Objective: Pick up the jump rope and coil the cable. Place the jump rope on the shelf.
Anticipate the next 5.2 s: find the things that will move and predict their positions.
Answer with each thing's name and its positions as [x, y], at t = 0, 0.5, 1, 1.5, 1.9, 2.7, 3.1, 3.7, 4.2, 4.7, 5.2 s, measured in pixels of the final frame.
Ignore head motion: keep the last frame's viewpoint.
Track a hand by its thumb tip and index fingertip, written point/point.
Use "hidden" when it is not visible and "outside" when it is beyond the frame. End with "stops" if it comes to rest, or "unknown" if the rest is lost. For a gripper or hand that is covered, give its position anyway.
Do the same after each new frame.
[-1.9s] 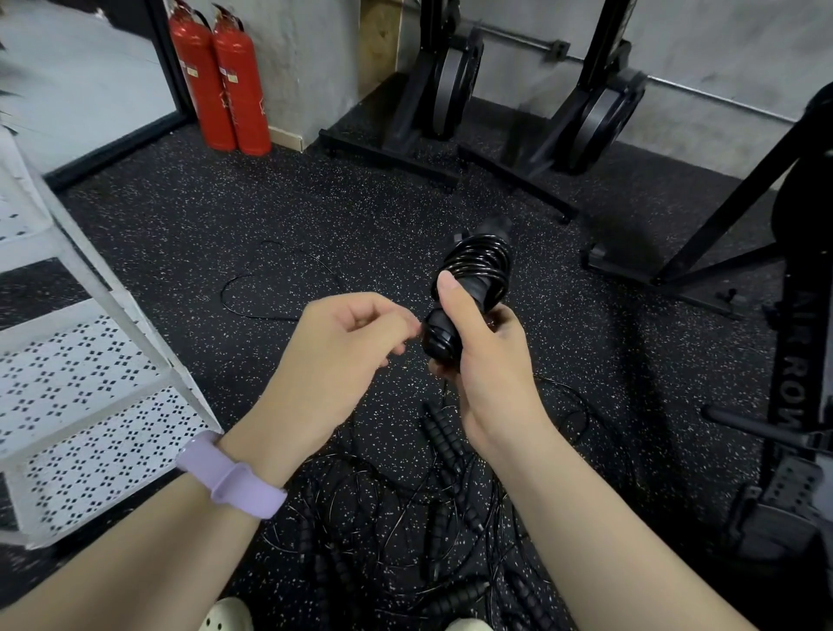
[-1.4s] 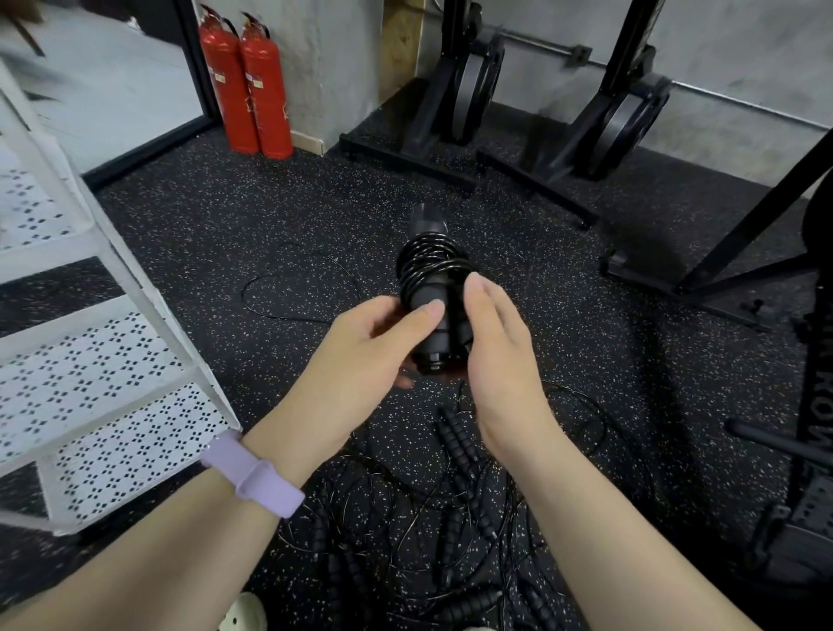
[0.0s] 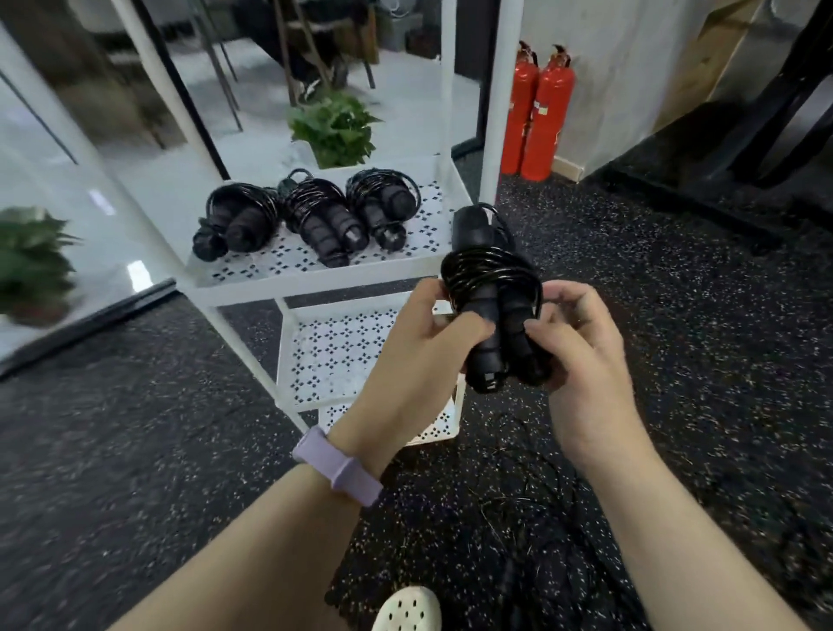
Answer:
black jump rope with foam handles: [493, 297] [452, 292] [430, 348] [416, 338] [418, 331] [413, 330] [404, 323] [409, 333] stops
left hand: [486, 325]/[486, 302] [462, 313]/[443, 295] [441, 353]/[434, 351] [418, 349]/[414, 347] [420, 339]/[417, 337] [420, 334]/[402, 350] [412, 352]/[400, 367] [551, 403]/[541, 434] [522, 527]/[521, 527] [516, 607]/[501, 604] [504, 573]/[478, 581]
right hand: [529, 324]/[528, 298] [470, 324]/[476, 293] [446, 366]/[449, 346] [433, 366]/[439, 345] [446, 364]/[436, 340] [466, 370]/[459, 346] [515, 387]/[495, 357] [637, 469]/[618, 427] [603, 582]/[605, 580] [556, 609]/[543, 596] [550, 607]/[549, 607]

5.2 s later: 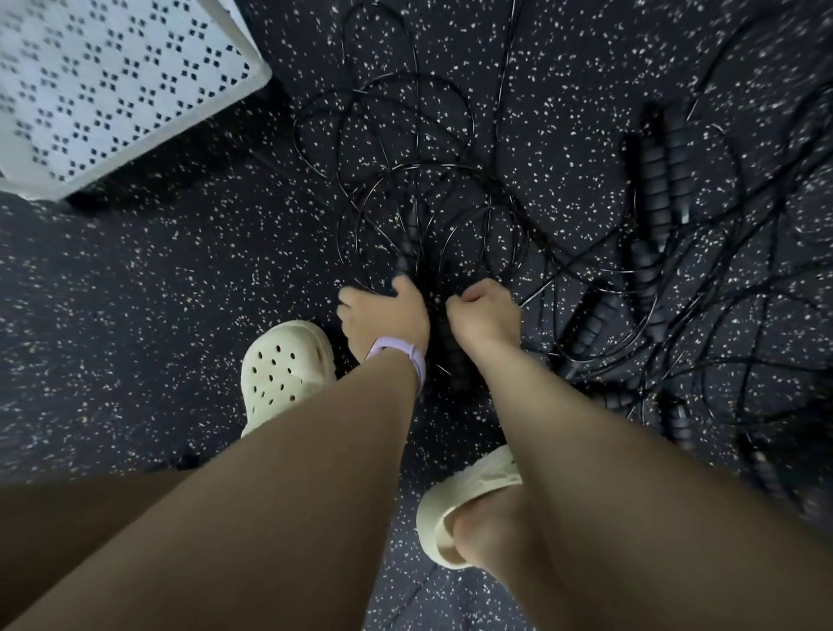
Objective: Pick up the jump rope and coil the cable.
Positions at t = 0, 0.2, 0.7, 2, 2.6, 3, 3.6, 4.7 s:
black jump rope with foam handles: [449, 358] [449, 358] [436, 327] hidden hidden hidden hidden hidden
left hand: [392, 280]/[362, 297] [390, 234]/[369, 236] [379, 227]/[372, 225] unknown
right hand: [458, 299]/[459, 298] [437, 271]/[435, 267] [442, 225]/[439, 233] unknown

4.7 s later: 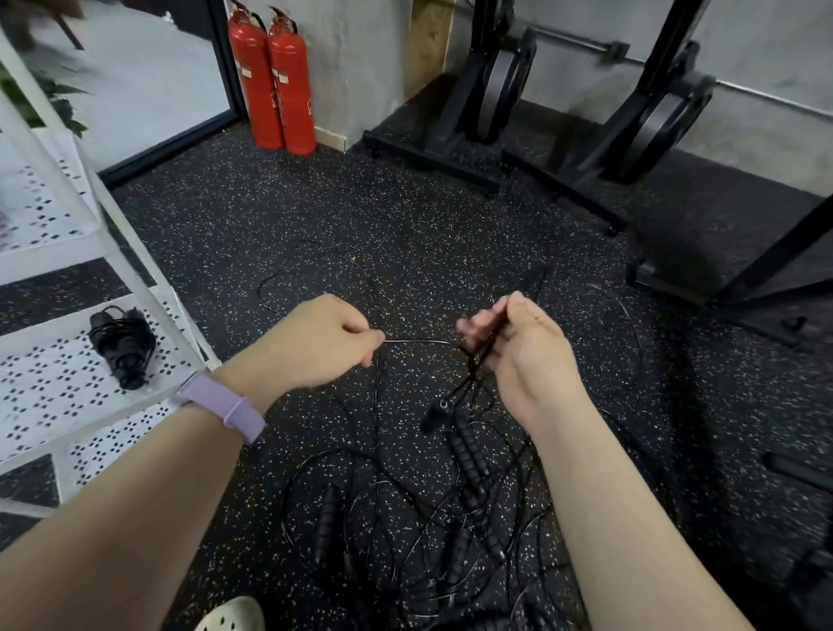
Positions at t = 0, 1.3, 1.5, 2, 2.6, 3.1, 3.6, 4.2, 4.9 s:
black jump rope with foam handles: [449, 377] [503, 394] [491, 391] [444, 435] [407, 427] [411, 389] [388, 388] [399, 392] [456, 390]
left hand: [382, 329]/[369, 365] [310, 261]/[318, 272] [250, 252]/[262, 253] [334, 259]/[363, 252] [368, 271]/[387, 277] [408, 327]/[420, 349] [362, 266]/[384, 270] [423, 326]/[425, 346] [448, 399]/[449, 402]
right hand: [514, 296]/[492, 309] [606, 314]/[564, 333] [558, 361]/[539, 355] [489, 345]/[477, 351] [418, 319]/[402, 350] [437, 282]/[412, 288] [393, 329]/[385, 345] [450, 285]/[424, 304] [481, 299]/[463, 294]

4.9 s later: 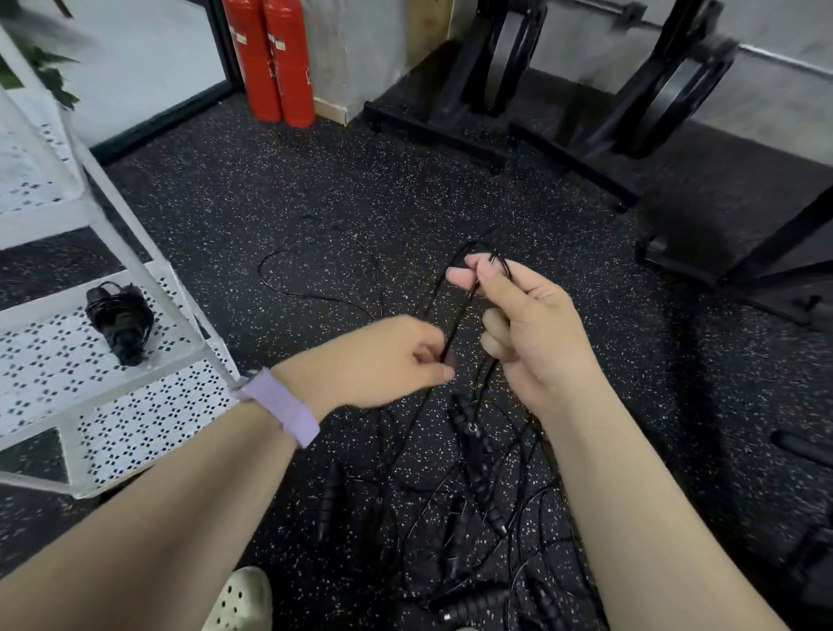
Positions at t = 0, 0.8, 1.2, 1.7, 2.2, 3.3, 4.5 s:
black jump rope with foam handles: [458, 364] [456, 390] [429, 399] [460, 396] [475, 403] [459, 374] [414, 343]
left hand: [451, 374]/[451, 377] [442, 362]/[460, 353] [450, 262]/[461, 284] [447, 326]/[454, 302] [444, 414]/[485, 403] [448, 394]/[432, 396] [426, 270]/[447, 283]
right hand: [486, 270]/[467, 264] [490, 272]/[472, 267] [466, 295]/[445, 319] [499, 260]/[481, 264] [579, 248]/[564, 218] [633, 306]/[633, 277] [411, 312]/[394, 340]

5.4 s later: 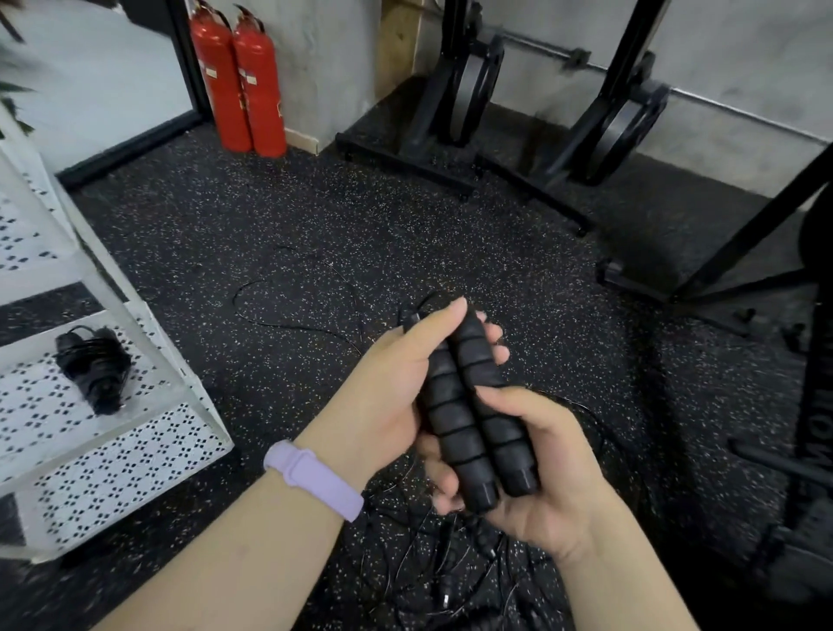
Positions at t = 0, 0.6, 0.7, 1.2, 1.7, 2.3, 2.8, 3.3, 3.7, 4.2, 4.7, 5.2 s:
black jump rope with foam handles: [469, 406] [398, 466] [421, 477] [488, 454] [436, 411] [459, 394] [484, 404] [386, 504] [457, 413] [401, 413] [423, 438] [435, 405]
left hand: [465, 306]/[486, 318] [309, 406]/[332, 389] [292, 395]/[313, 356] [398, 364]/[408, 395] [389, 377]/[402, 407] [405, 411]/[416, 427] [361, 374]/[334, 432] [376, 378]/[344, 422] [409, 375]/[403, 437] [441, 399]/[417, 457] [426, 396]/[435, 425] [387, 366]/[436, 416]
right hand: [468, 403]/[406, 406] [388, 477]/[339, 472] [412, 487]/[358, 482] [472, 472]/[419, 463] [421, 435]/[408, 423] [447, 402]/[403, 378] [474, 431]/[479, 442] [413, 569]/[382, 565] [430, 450]/[416, 428] [411, 466]/[393, 401] [422, 489]/[390, 418] [429, 446]/[413, 378]

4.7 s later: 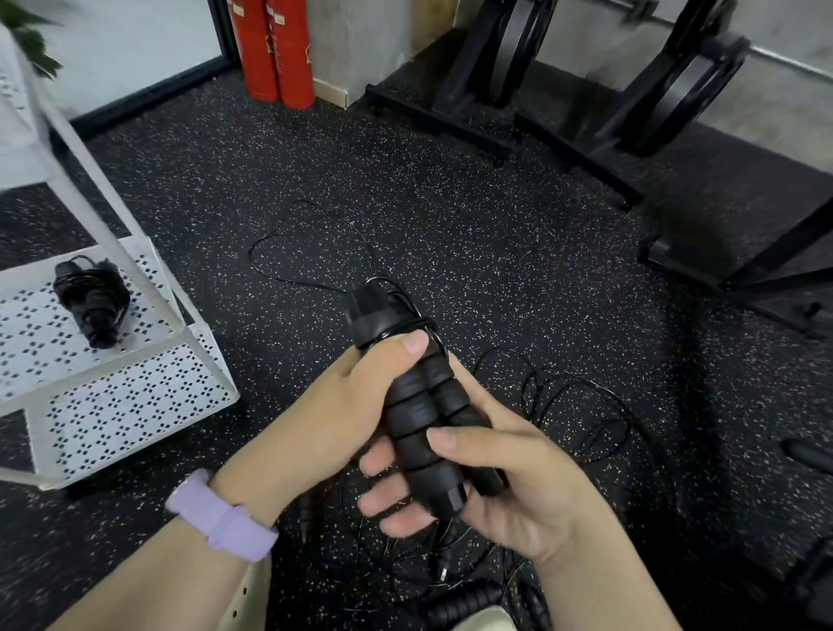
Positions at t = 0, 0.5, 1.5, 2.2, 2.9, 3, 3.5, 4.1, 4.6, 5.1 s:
black jump rope with foam handles: [419, 390] [439, 353] [365, 511] [427, 377] [453, 341] [486, 331] [556, 348] [387, 502] [430, 387] [436, 371]
left hand: [426, 338]/[438, 380] [379, 295]/[441, 371] [395, 350]/[340, 386] [391, 377]/[389, 394] [365, 320]/[370, 387] [360, 323]/[358, 396] [407, 342]/[377, 376] [405, 351]/[379, 382] [377, 372]/[381, 393] [380, 367]/[381, 381]
right hand: [411, 450]/[381, 362] [426, 400]/[413, 319] [402, 565]/[325, 473] [418, 411]/[404, 365] [433, 376]/[430, 324] [461, 359]/[469, 312] [526, 368]/[551, 329] [420, 546]/[376, 488] [426, 430]/[433, 327] [428, 409]/[426, 347]

